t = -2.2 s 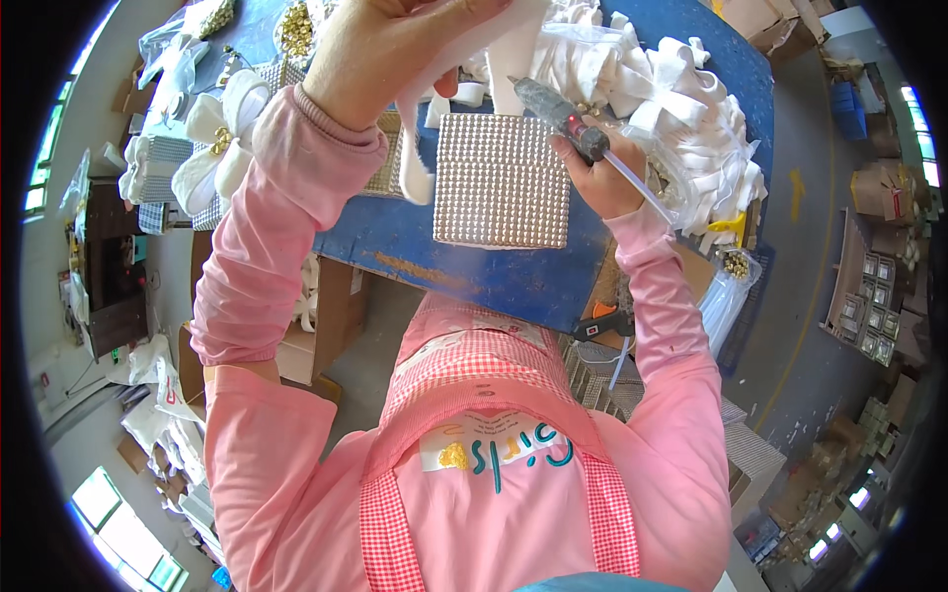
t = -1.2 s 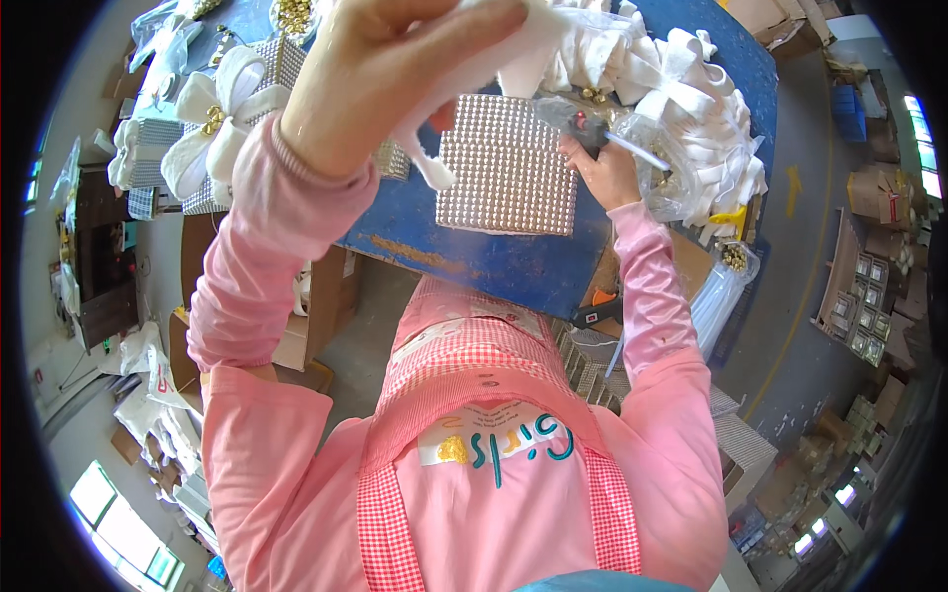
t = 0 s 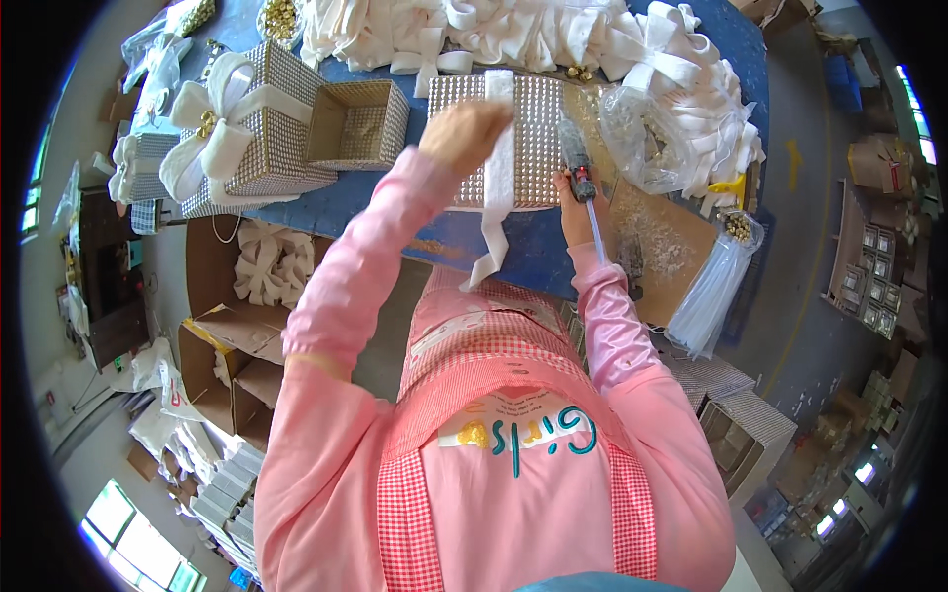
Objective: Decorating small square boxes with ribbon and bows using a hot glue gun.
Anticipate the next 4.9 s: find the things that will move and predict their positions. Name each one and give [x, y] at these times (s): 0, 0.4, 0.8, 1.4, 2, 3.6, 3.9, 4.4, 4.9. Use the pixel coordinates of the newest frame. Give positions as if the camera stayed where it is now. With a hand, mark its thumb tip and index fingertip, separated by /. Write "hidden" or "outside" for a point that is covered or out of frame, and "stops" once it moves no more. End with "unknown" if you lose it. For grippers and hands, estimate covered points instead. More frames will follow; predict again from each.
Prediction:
white ribbon strip: [499, 163] [499, 150] [505, 150] [505, 157] [490, 147] [495, 27] [499, 24] [496, 28] [491, 165]
small gray glue gun: [576, 160] [574, 157] [596, 178] [609, 110] [626, 181] [557, 91] [544, 101] [559, 90] [586, 177]
left hand: [517, 127]/[518, 116] [519, 193]/[514, 143] [436, 226]/[421, 193] [461, 118]/[445, 96] [481, 225]/[470, 216] outside/[510, 2] outside outside/[516, 1] [481, 245]/[487, 245]
right hand: [568, 174]/[583, 176] [566, 173]/[582, 176] [583, 183]/[581, 178] [595, 115]/[592, 122] [614, 185]/[610, 185] [556, 115]/[581, 102] [544, 119]/[565, 112] [555, 105]/[575, 120] [571, 195]/[586, 196]

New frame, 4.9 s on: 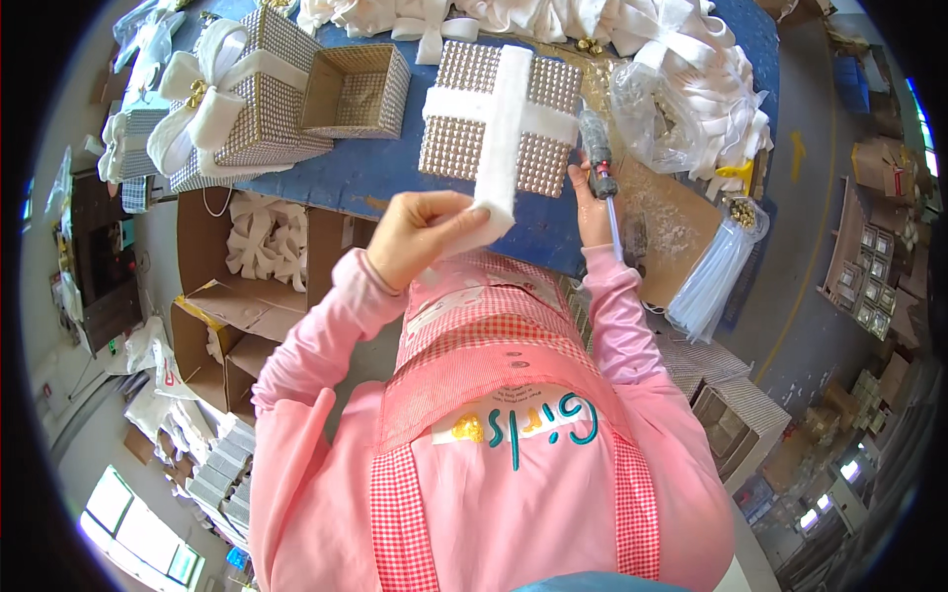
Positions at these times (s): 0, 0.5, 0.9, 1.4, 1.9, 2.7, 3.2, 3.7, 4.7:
pearl-studded square box: [501, 120] [501, 120] [501, 120] [501, 120] [492, 125] [506, 140] stops
white ribbon strip: [504, 133] [501, 120] [505, 117] [503, 110] [492, 128] [502, 136] [505, 127] [518, 98] [520, 102]
small gray glue gun: [597, 152] [577, 157] [580, 158] [578, 159] [585, 181] [646, 133] [653, 184] [583, 171] [589, 174]
left hand: [489, 217]/[495, 217] [499, 195]/[494, 188] [502, 151]/[515, 152] [519, 178]/[525, 130] [429, 204]/[424, 161] [458, 198]/[499, 175] [498, 190]/[513, 174] [514, 96]/[531, 110] [512, 91]/[530, 102]
right hand: [581, 170]/[596, 172] [566, 171]/[586, 175] [569, 173]/[585, 175] [568, 172]/[583, 175] [570, 192]/[576, 192] [630, 136]/[630, 137] [641, 189]/[634, 187] [576, 207]/[599, 196] [578, 204]/[598, 201]

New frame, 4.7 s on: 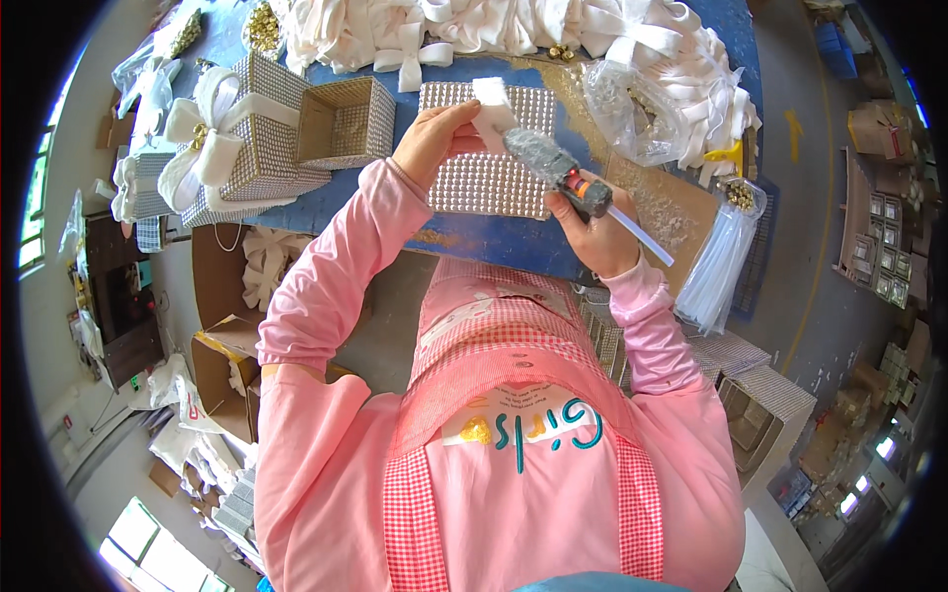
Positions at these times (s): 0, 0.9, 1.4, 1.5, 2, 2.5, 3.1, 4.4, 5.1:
white ribbon strip: [493, 114] [495, 39] [501, 50] [502, 52] [492, 128] [490, 154] stops
small gray glue gun: [558, 170] [560, 82] [537, 87] [537, 83] [592, 145] [562, 182] stops
left hand: [478, 103]/[500, 112] [481, 16]/[487, 16] [500, 23]/[500, 26] [501, 27]/[500, 30] [494, 175]/[504, 176] [494, 221]/[496, 220] [493, 219]/[493, 219] [503, 229]/[509, 230] [496, 263]/[501, 209]
right hand: [550, 201]/[573, 196] [557, 112]/[573, 112] [540, 103]/[561, 120] [542, 99]/[560, 126] [586, 157]/[576, 154] [552, 198]/[564, 190] stops

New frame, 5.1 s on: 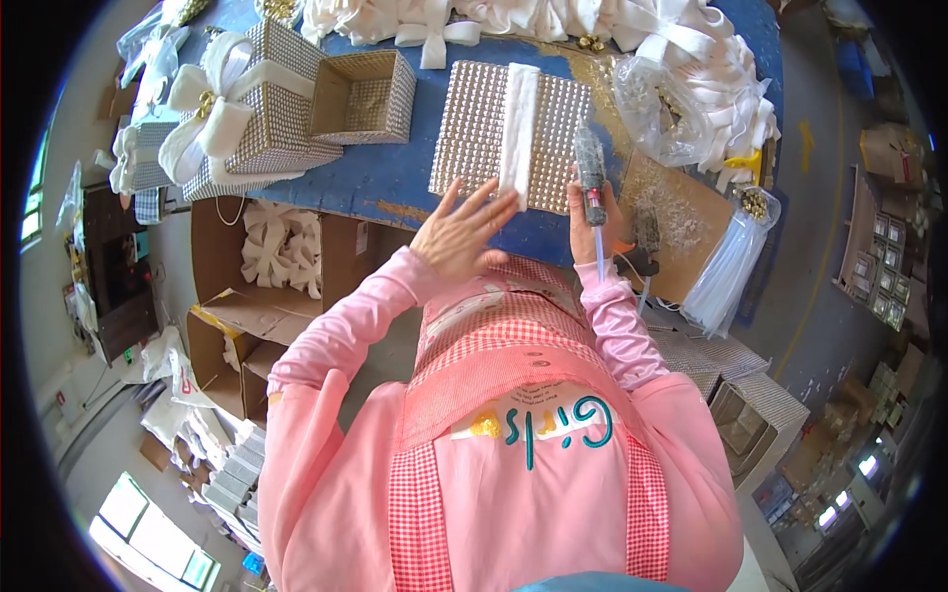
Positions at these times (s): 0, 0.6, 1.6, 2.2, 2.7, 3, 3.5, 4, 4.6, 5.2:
pearl-studded square box: [511, 138] [507, 139] [493, 129] [505, 137] stops
white ribbon strip: [518, 136] [513, 140] [497, 132] [500, 140] stops
small gray glue gun: [591, 176] [633, 97] [701, 235] [691, 241] stops
left hand: [515, 253]/[524, 198] [437, 59]/[449, 73] [431, 150]/[423, 135] [427, 171]/[432, 169] [495, 226]/[499, 248] [517, 236]/[533, 263] [519, 234]/[539, 262] [520, 236]/[542, 254] [516, 236]/[539, 256] [527, 211]/[548, 229]
right hand: [580, 185]/[590, 181] [634, 91]/[614, 101] [711, 231]/[694, 236] [696, 248]/[687, 244] [540, 228]/[533, 218] [525, 245]/[513, 238] [531, 239]/[532, 241] [532, 244]/[539, 244] [528, 243]/[533, 242] [522, 224]/[523, 223]

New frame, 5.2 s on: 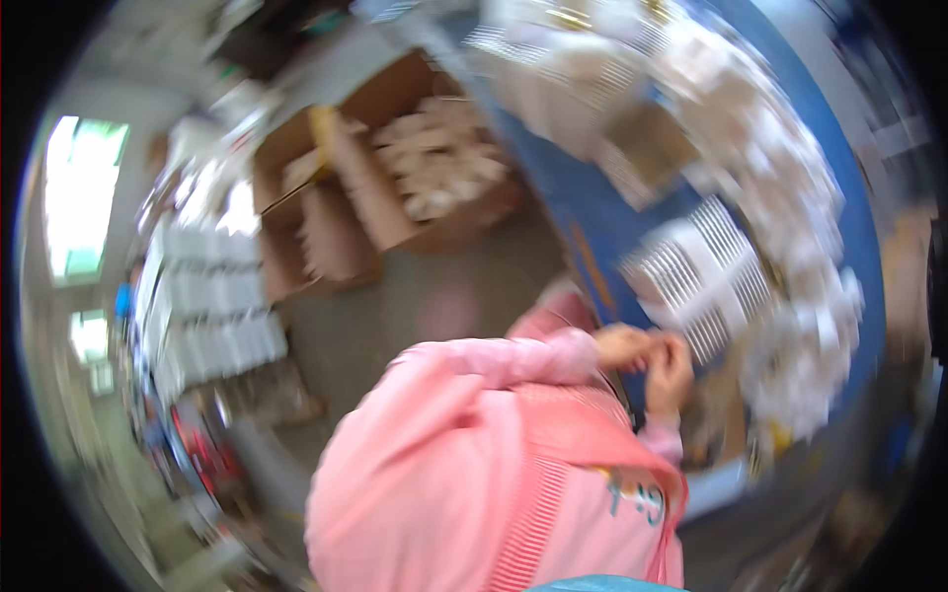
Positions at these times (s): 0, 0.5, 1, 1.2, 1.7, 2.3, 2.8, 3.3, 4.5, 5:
white ribbon strip: [711, 289] [711, 289] [711, 289] [711, 289] [711, 289] [715, 273] [709, 270] [712, 269] [715, 281] [715, 281]
left hand: [668, 336]/[660, 357] [674, 278]/[670, 315] [672, 286]/[673, 320] [673, 290]/[676, 332] [629, 292]/[627, 298] [696, 303]/[723, 279] unknown
right hand: [666, 343]/[665, 342] [678, 294]/[672, 291] [674, 295]/[673, 299] [678, 304]/[680, 319] [658, 333]/[651, 333] [675, 392]/[671, 387] [696, 334]/[711, 333] [704, 341]/[712, 333] [668, 408]/[660, 407] [688, 424]/[686, 418]

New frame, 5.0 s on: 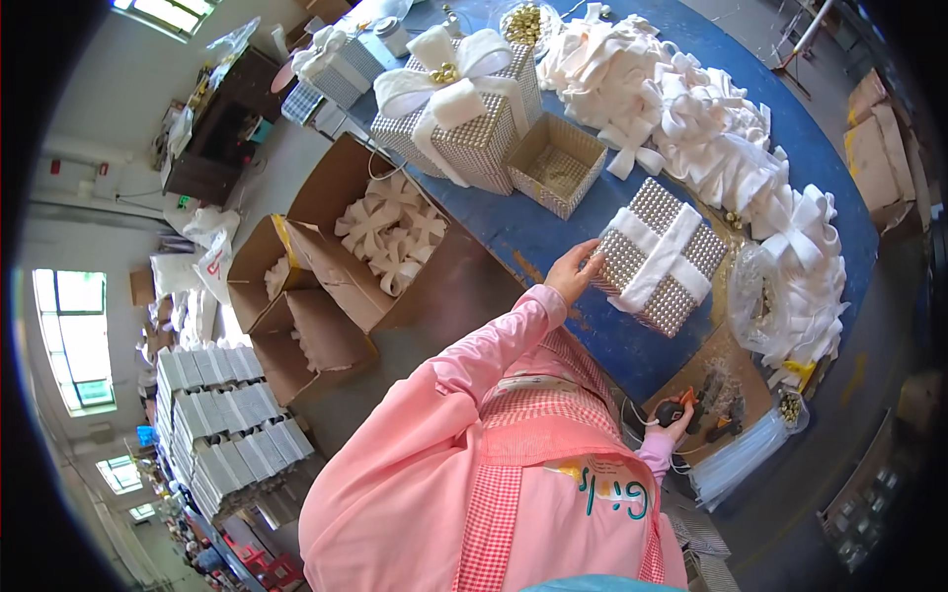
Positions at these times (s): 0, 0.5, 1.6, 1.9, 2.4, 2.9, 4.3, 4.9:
large glue gun with orange trigger: [692, 408] [740, 389] [723, 350] [723, 333] [715, 315] [713, 309] stops
left hand: [608, 257]/[605, 243] [612, 259]/[610, 243] [601, 253]/[602, 240] [600, 254]/[601, 240] [600, 258]/[601, 245] [573, 270]/[578, 265] unknown
right hand: [699, 399]/[696, 395] [730, 391]/[732, 385] [710, 363]/[709, 346] [710, 349]/[701, 347] [707, 332]/[697, 331] [709, 327]/[702, 326] [707, 321]/[702, 322] [706, 331]/[702, 330]

